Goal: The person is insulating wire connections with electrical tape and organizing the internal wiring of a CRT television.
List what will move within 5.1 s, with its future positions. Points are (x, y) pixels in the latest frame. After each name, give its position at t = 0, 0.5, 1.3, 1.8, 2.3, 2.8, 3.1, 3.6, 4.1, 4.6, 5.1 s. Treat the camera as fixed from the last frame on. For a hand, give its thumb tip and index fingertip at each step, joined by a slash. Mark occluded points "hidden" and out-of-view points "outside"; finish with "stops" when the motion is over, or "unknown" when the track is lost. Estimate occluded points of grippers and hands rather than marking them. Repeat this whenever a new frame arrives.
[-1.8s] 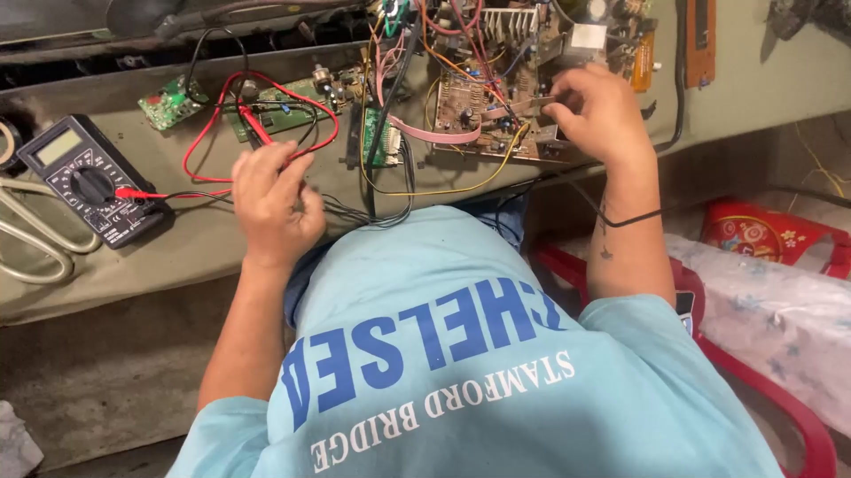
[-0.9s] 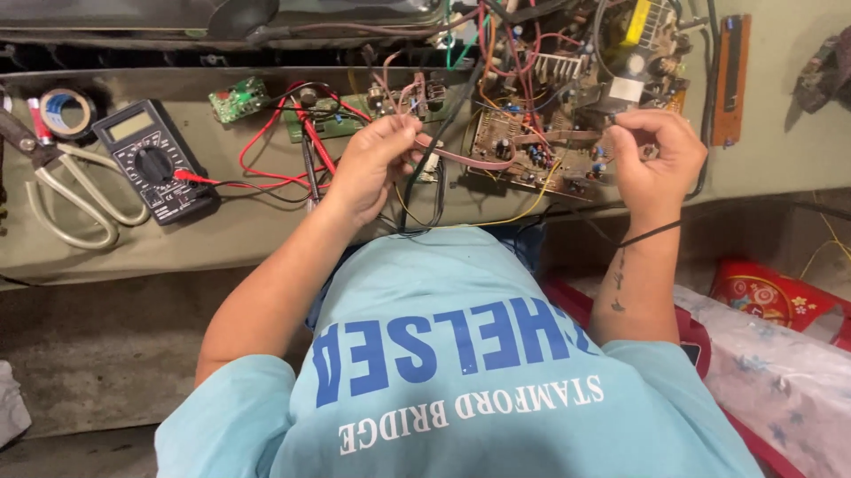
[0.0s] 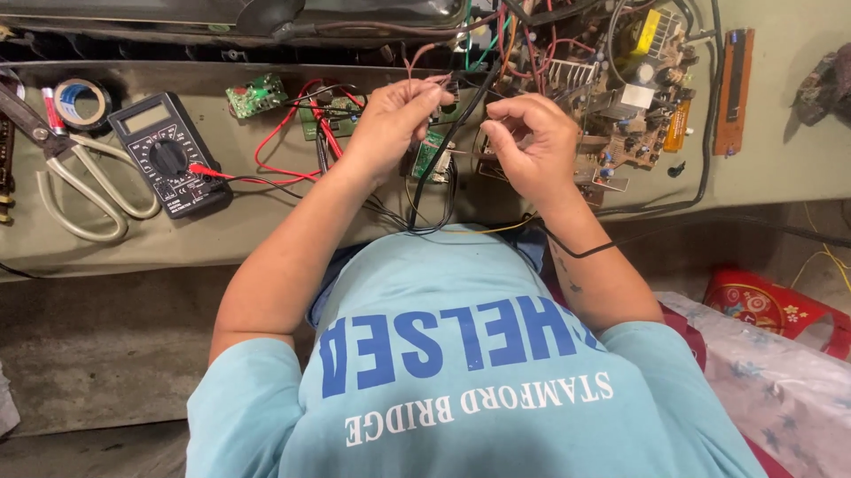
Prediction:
pink ribbon cable: (445, 88) (475, 142) (492, 155) (495, 158) (494, 170) (496, 174) (494, 176) (480, 194) (531, 190) (570, 193) (648, 119)
left hand: (439, 93)/(450, 101) (406, 70)/(424, 65) (442, 98)/(434, 73) (447, 55)/(464, 59) (480, 79)/(490, 92) (463, 110)/(475, 99) (468, 126)/(472, 126) (485, 142)/(477, 159) (453, 112)/(477, 128) (457, 129)/(459, 99) (632, 106)/(646, 98)
right hand: (486, 120)/(489, 112) (534, 111)/(536, 104) (650, 111)/(648, 111) (634, 109)/(633, 107) (569, 99)/(569, 83) (603, 97)/(602, 89) (577, 119)/(577, 110) (493, 154)/(497, 123) (548, 140)/(549, 143) (621, 143)/(634, 138) (634, 140)/(652, 123)

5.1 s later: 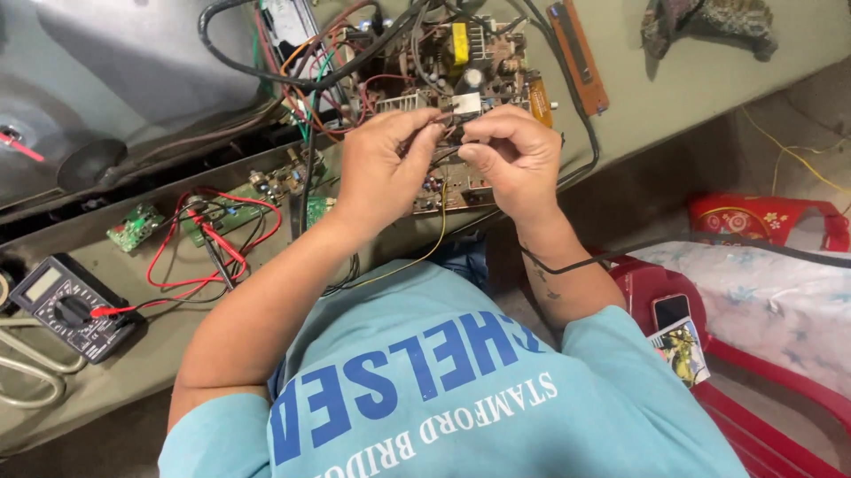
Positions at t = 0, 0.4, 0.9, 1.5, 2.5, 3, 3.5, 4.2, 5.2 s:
pink ribbon cable: (443, 133) (450, 141) (409, 211) (408, 216) (405, 215) (400, 212) (399, 211) (402, 214) (400, 221)
left hand: (434, 124)/(445, 112) (440, 133)/(447, 119) (449, 125)/(459, 133) (450, 149)/(453, 140) (435, 130)/(437, 158) (421, 121)/(431, 145) (421, 120)/(428, 133) (427, 127)/(440, 124) (434, 145)/(444, 151)
right hand: (458, 148)/(467, 128) (464, 141)/(477, 98) (468, 137)/(470, 127) (463, 145)/(469, 129) (452, 139)/(455, 128) (459, 117)/(456, 105) (439, 137)/(441, 133) (442, 130)/(441, 127) (432, 156)/(439, 142)

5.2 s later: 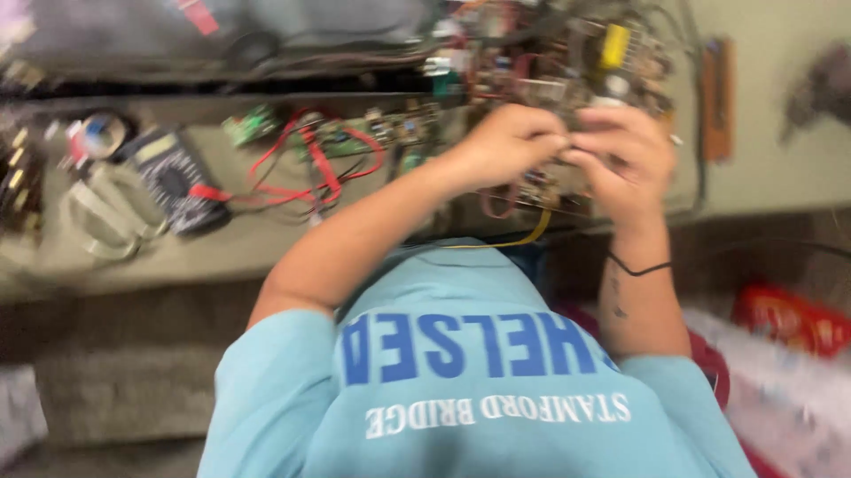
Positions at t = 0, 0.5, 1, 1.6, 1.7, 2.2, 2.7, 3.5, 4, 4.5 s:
pink ribbon cable: (500, 202) (515, 201) (512, 207) (522, 168) (514, 169) (493, 184) (495, 171) (531, 191) (531, 175) (513, 182)
roll of black electrical tape: (101, 134) (101, 134) (101, 134) (118, 140) (124, 136) (96, 136) (58, 136) (578, 42) (566, 38) (552, 43)
left hand: (561, 141)/(568, 150) (580, 138)/(574, 155) (557, 147)/(555, 166) (110, 132)/(115, 126) (133, 130)/(127, 127) (128, 133)/(114, 144) (88, 150)/(79, 173) (580, 80)/(571, 75) (567, 66)/(558, 61) (550, 81)/(546, 44)
right hand: (563, 150)/(573, 139) (588, 142)/(601, 134) (566, 150)/(579, 147) (599, 133)/(607, 134) (587, 134)/(593, 135) (563, 154)/(569, 155) (561, 139)/(562, 138) (598, 115)/(598, 112) (593, 76)/(608, 60) (576, 81)/(580, 68)

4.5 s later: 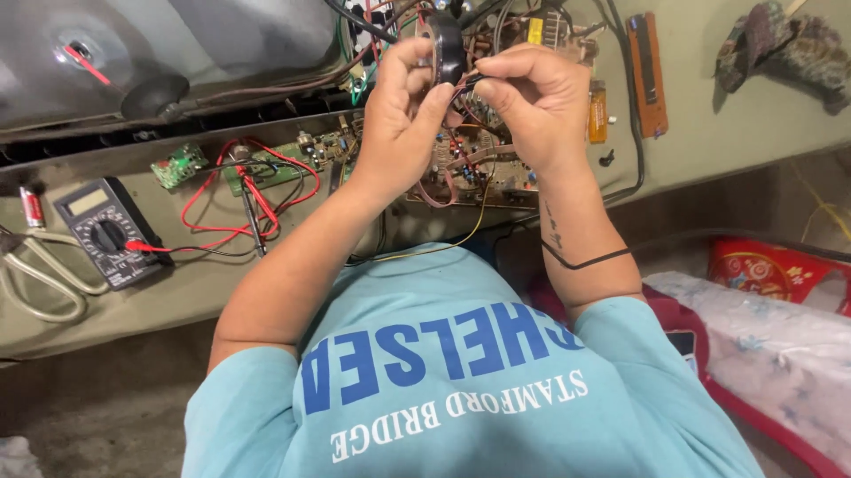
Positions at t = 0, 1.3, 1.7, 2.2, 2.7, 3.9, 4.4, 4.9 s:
roll of black electrical tape: (445, 48) (472, 92) (497, 90) (476, 116) (488, 98) (468, 89) (468, 93) (473, 95)
left hand: (450, 87)/(440, 50) (470, 141)/(480, 144) (454, 118)/(462, 119) (459, 147)/(470, 151) (446, 148)/(464, 152) (457, 125)/(454, 103) (454, 125)/(448, 114) (457, 122)/(442, 94)
right hand: (478, 82)/(482, 68) (495, 106)/(482, 100) (483, 121)/(494, 109) (480, 154)/(466, 140) (479, 135)/(480, 120) (462, 127)/(466, 120) (461, 127)/(465, 124) (468, 129)/(471, 121)

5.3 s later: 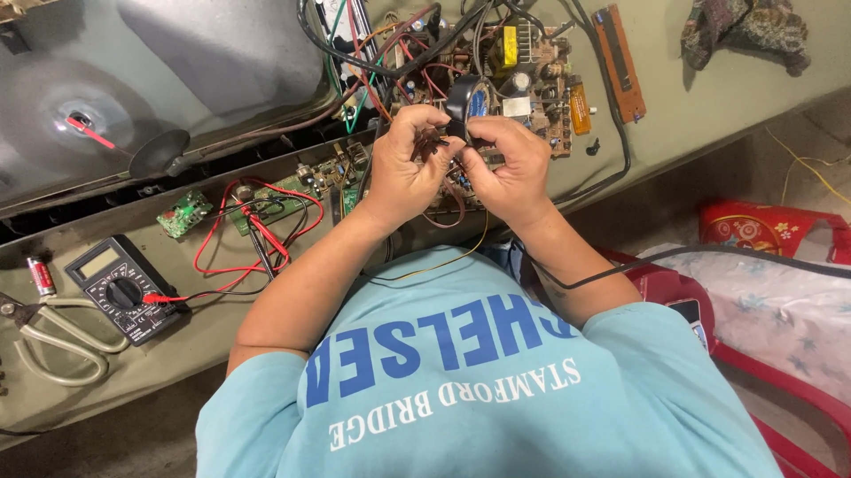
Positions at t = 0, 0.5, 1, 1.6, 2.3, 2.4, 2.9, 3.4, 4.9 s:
roll of black electrical tape: (468, 106) (463, 101) (479, 98) (481, 102) (485, 102) (489, 103) (552, 72) (495, 62) (486, 63)
left hand: (456, 137)/(442, 118) (441, 126)/(431, 115) (441, 119)/(452, 108) (442, 131)/(443, 119) (449, 134)/(459, 132) (444, 124)/(457, 124) (426, 120)/(442, 91) (429, 133)/(449, 78) (449, 114)/(456, 114)
right hand: (464, 141)/(467, 134) (454, 134)/(457, 125) (473, 133)/(469, 119) (479, 140)/(472, 124) (481, 133)/(477, 121) (484, 135)/(487, 118) (575, 79)/(611, 21) (459, 140)/(470, 95) (458, 118)/(467, 112)

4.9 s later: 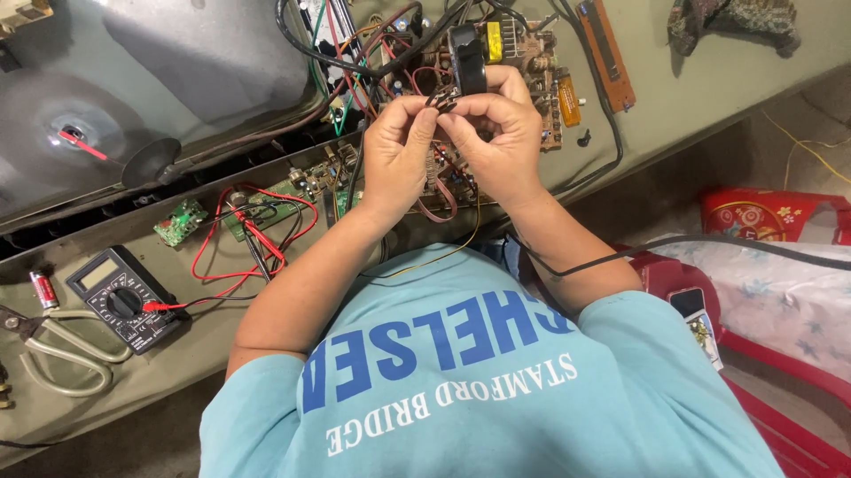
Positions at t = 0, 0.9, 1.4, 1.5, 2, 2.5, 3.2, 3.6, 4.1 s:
roll of black electrical tape: (467, 60) (463, 58) (475, 53) (478, 51) (465, 62) (473, 62) (478, 111) (458, 119) (462, 115)
left hand: (433, 112)/(441, 112) (439, 110)/(442, 101) (444, 116)/(451, 100) (447, 118)/(457, 96) (456, 129)/(448, 154) (455, 118)/(449, 151) (421, 91)/(431, 105) (428, 95)/(435, 87) (437, 107)/(448, 85)
right hand: (442, 115)/(450, 109) (448, 111)/(454, 109) (458, 105)/(461, 108) (457, 103)/(462, 106) (459, 132)/(457, 103) (464, 128)/(461, 110) (488, 140)/(493, 117) (465, 147)/(467, 131) (468, 141)/(473, 124)

